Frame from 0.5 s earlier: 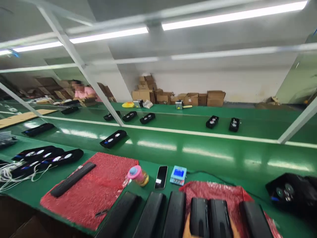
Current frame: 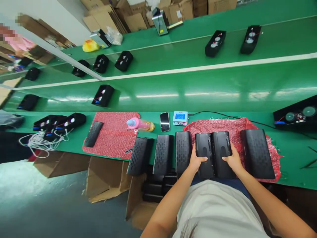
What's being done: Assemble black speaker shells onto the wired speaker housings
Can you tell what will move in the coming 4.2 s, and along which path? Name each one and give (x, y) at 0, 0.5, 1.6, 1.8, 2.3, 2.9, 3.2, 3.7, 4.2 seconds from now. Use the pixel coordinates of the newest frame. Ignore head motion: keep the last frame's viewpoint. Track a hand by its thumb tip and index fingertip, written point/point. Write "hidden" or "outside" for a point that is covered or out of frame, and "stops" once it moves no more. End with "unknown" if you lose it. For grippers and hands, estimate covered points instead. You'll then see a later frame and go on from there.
right hand: (222, 156)/(227, 141) (222, 156)/(228, 141) (222, 156)/(227, 141) (222, 156)/(227, 141) (222, 156)/(228, 141) (223, 152)/(227, 140) (223, 151)/(227, 140) (224, 147)/(228, 141) (223, 153)/(228, 141)

